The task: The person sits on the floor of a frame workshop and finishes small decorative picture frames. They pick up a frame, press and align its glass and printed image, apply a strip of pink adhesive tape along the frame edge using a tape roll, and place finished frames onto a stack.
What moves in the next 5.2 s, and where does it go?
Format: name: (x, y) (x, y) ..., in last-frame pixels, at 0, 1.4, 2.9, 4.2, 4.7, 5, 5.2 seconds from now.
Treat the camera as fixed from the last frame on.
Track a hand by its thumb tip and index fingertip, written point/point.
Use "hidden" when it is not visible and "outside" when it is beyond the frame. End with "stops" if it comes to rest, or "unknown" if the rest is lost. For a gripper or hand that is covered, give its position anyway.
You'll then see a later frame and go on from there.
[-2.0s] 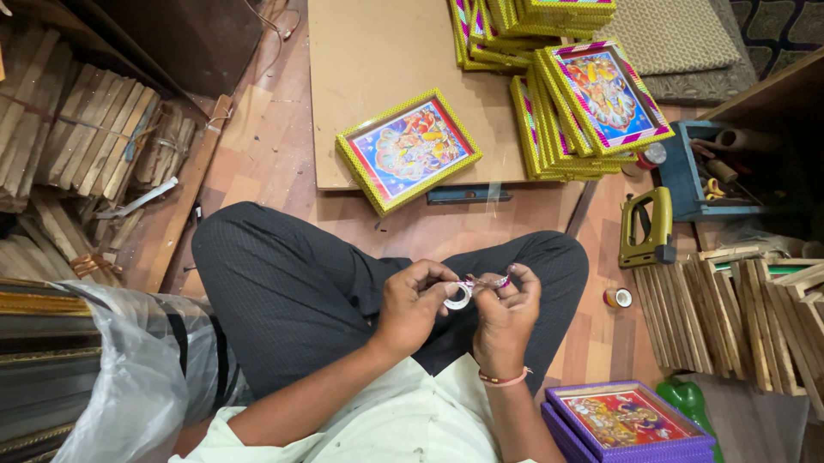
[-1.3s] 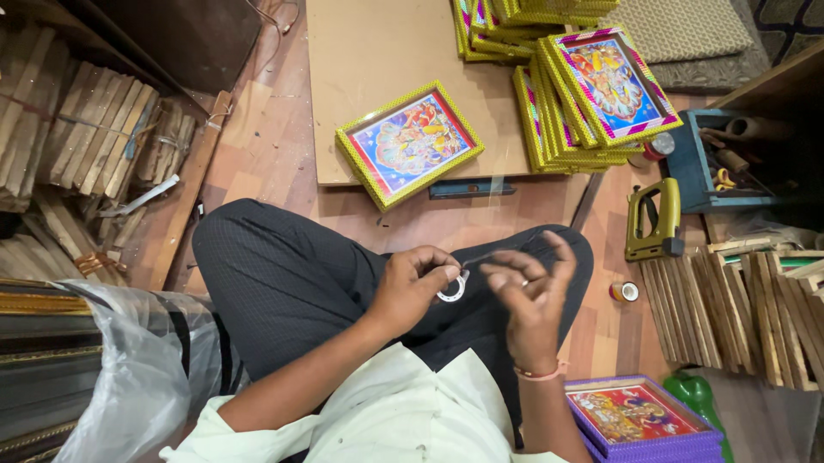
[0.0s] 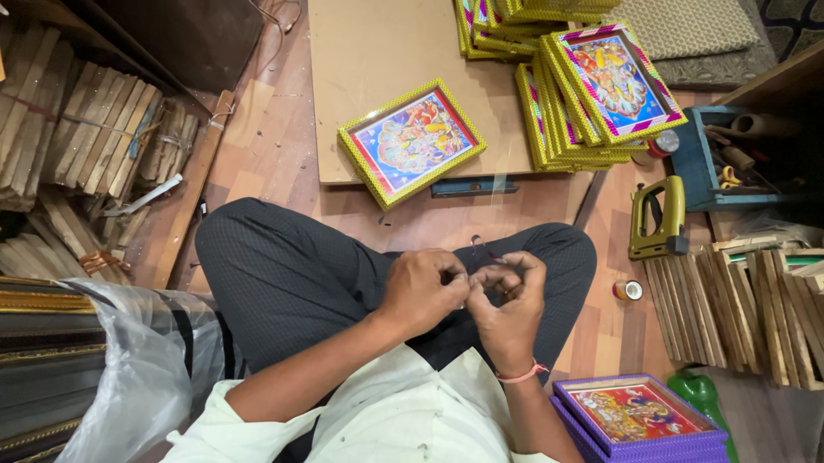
nearly empty pink tape roll with white core: (457, 283) (462, 264) hidden hidden hidden hidden hidden
left hand: (464, 279)/(459, 280) (457, 289)/(459, 272) (389, 186)/(372, 199) stops
right hand: (474, 280)/(506, 260) (525, 254)/(534, 238) (478, 138)/(478, 139) (471, 140)/(488, 127) (475, 136)/(480, 134) stops

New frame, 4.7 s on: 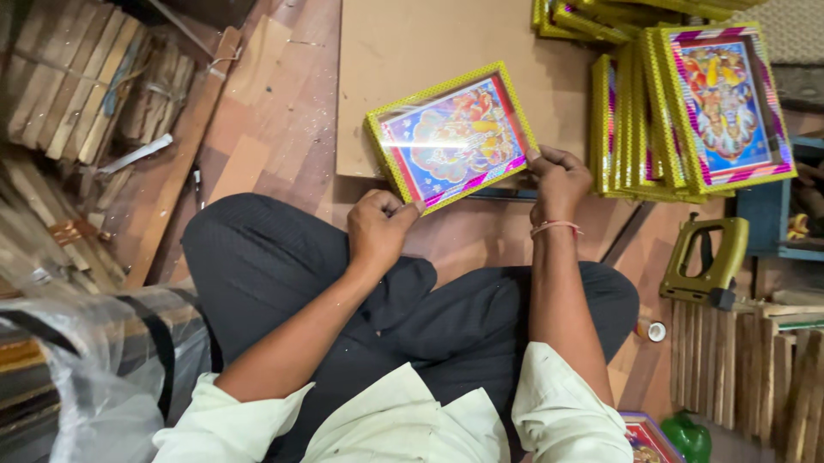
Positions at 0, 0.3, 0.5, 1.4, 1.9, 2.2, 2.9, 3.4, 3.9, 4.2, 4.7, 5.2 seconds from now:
small thin metal blade: (542, 196) (542, 196) (542, 196) (542, 196) (542, 196) (542, 196) (515, 219) (432, 221) (429, 222) (429, 221) (429, 223) (522, 209)
left hand: (419, 206)/(399, 218) (417, 207)/(398, 219) (417, 207)/(399, 221) (414, 209)/(398, 220) (415, 207)/(401, 220) (415, 206)/(401, 219) (417, 204)/(403, 202) (405, 209)/(404, 209) (404, 204)/(407, 204) (402, 196)/(405, 200) (400, 193)/(402, 197) (385, 183)/(396, 199)
right hand: (531, 148)/(537, 146) (532, 148)/(538, 146) (531, 148)/(537, 145) (445, 191)/(532, 173) (526, 143)/(540, 142) (441, 196)/(507, 180) (508, 223)/(521, 205) (427, 230)/(430, 202) (426, 228)/(429, 202) (427, 235)/(431, 206) (431, 243)/(434, 216) (519, 216)/(539, 197)

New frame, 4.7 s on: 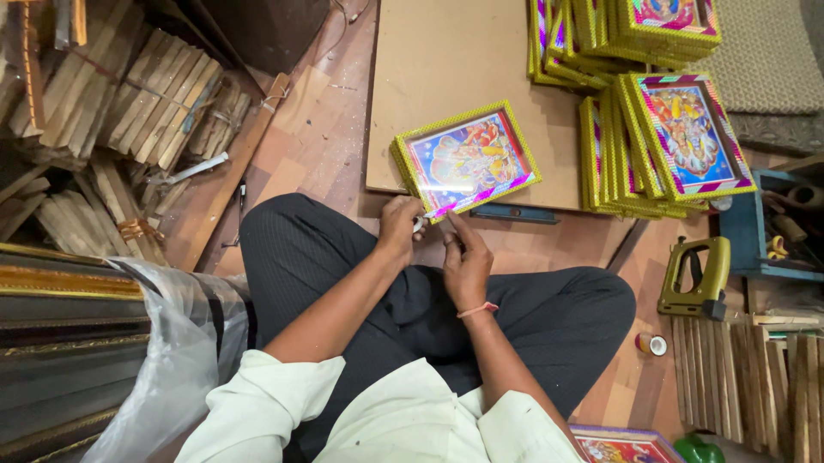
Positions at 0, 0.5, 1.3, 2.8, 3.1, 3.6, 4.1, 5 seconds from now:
nearly empty pink tape roll with white core: (420, 224) (410, 223) (413, 227) (398, 179) (444, 201) (579, 291) (691, 335) (743, 330)
full shiny pink tape roll: (644, 342) (644, 342) (644, 342) (644, 342) (650, 347) (661, 355) (638, 340) (635, 328)
small thin metal blade: (444, 229) (526, 218) (543, 217) stops
left hand: (422, 196)/(424, 200) (411, 185)/(419, 200) (411, 189)/(422, 213) (401, 162)/(394, 144) (457, 204)/(439, 163) (536, 304)/(533, 293) (600, 347)/(599, 336) (625, 296)/(637, 313)
right hand: (449, 236)/(452, 213) (523, 214)/(540, 199) (435, 210)/(483, 179) (510, 237)/(532, 220) (692, 329)/(708, 325) (672, 348)/(684, 348) (653, 343)/(655, 340) (668, 349)/(667, 334)

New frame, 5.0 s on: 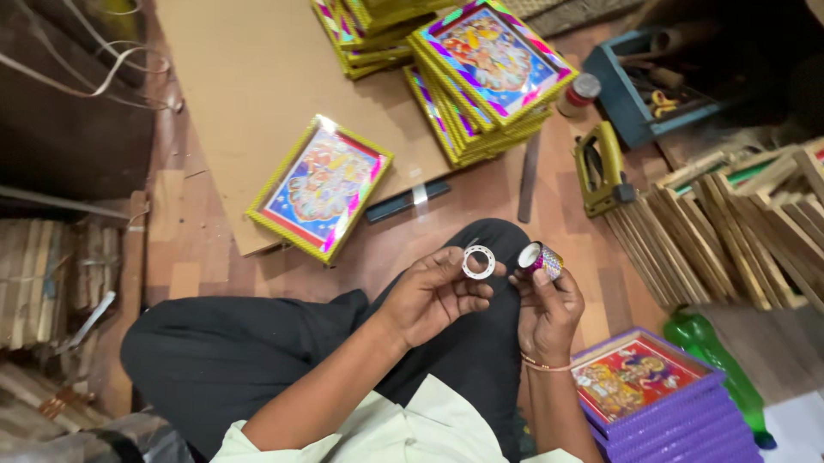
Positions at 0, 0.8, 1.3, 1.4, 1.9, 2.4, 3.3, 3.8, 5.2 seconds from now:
nearly empty pink tape roll with white core: (478, 262) (123, 45) hidden hidden hidden hidden outside hidden hidden
full shiny pink tape roll: (534, 258) (499, 258) (440, 267) (441, 267) (408, 267) (400, 281) (377, 295) (371, 290) (366, 308)
gold and silver tape roll: (547, 264) (514, 259) (455, 272) (458, 271) (591, 265) (580, 280) stops
left hand: (454, 254)/(471, 264) (379, 224)/(347, 184) (438, 290)/(438, 247) (443, 288)/(445, 251) (394, 269)/(408, 253) (392, 295)/(386, 285) (344, 318)/(343, 298) (336, 309)/(336, 294) (334, 313)/(330, 299)
right hand: (543, 272)/(540, 258) (500, 272)/(504, 258) (443, 293)/(441, 272) (443, 291)/(443, 270) (577, 264)/(586, 270) (453, 283)/(467, 255) (389, 300)/(375, 299) (377, 311)/(367, 299) (363, 335)/(355, 335)

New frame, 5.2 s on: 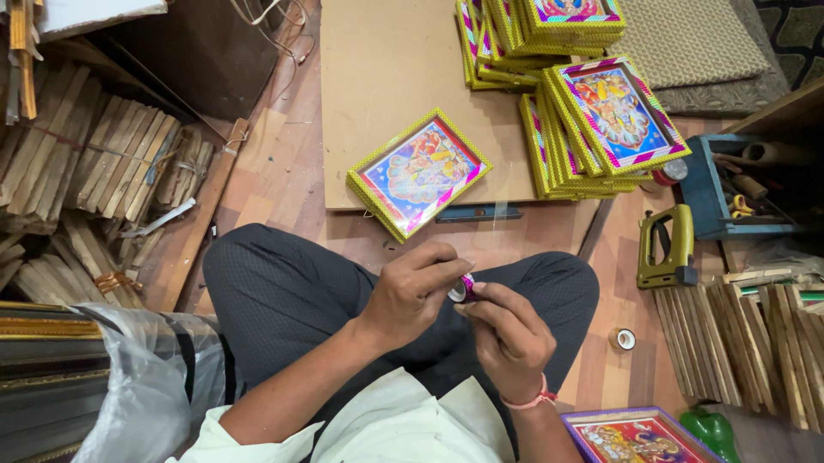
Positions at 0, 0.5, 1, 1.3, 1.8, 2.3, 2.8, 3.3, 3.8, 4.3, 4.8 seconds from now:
left hand: (457, 278)/(465, 263) (457, 277)/(465, 262) (457, 282)/(468, 267) (456, 281)/(464, 267) (456, 283)/(462, 270) (458, 283)/(462, 273) (459, 288)/(468, 267) (456, 303)/(468, 286) (457, 294)/(467, 279) stops
right hand: (471, 307)/(472, 303) (478, 306)/(473, 303) (467, 306)/(473, 302) (470, 310)/(474, 312) (476, 308)/(480, 310) (477, 309)/(479, 311) (463, 315)/(479, 276) (485, 303)/(492, 286) (491, 306)/(498, 294) (486, 318)/(479, 315) (482, 317)/(481, 317)

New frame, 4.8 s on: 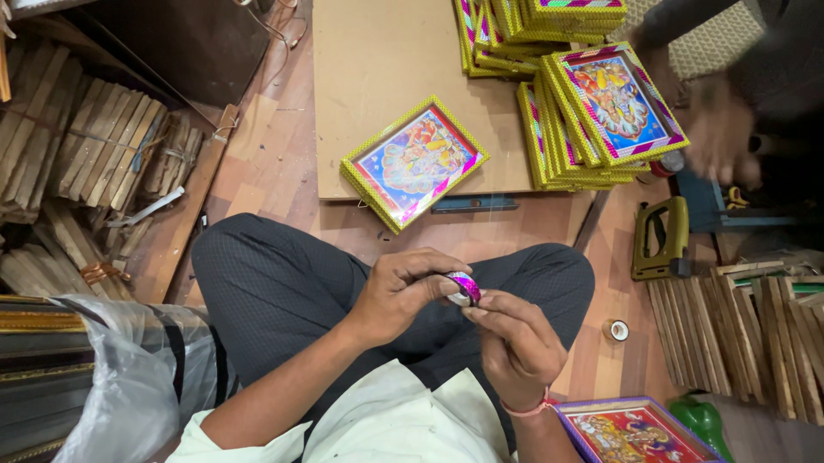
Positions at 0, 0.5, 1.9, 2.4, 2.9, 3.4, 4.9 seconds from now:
yellow-edged picture frame with blue deity print: (415, 161) (415, 161) (415, 161) (415, 161) (415, 161) (415, 161) (395, 170)
full shiny pink tape roll: (462, 289) (457, 289) (445, 286) (445, 288) (441, 286) (430, 277) (455, 203)
left hand: (452, 284)/(464, 273) (448, 283)/(462, 274) (439, 280)/(450, 270) (438, 283)/(449, 274) (433, 274)/(447, 267) (425, 277)/(423, 255) (393, 233)/(385, 229)
right hand: (478, 310)/(478, 310) (474, 311)/(472, 312) (472, 297)/(472, 289) (466, 296)/(473, 293) (464, 296)/(468, 274) (450, 280)/(451, 277) (466, 205)/(464, 203)

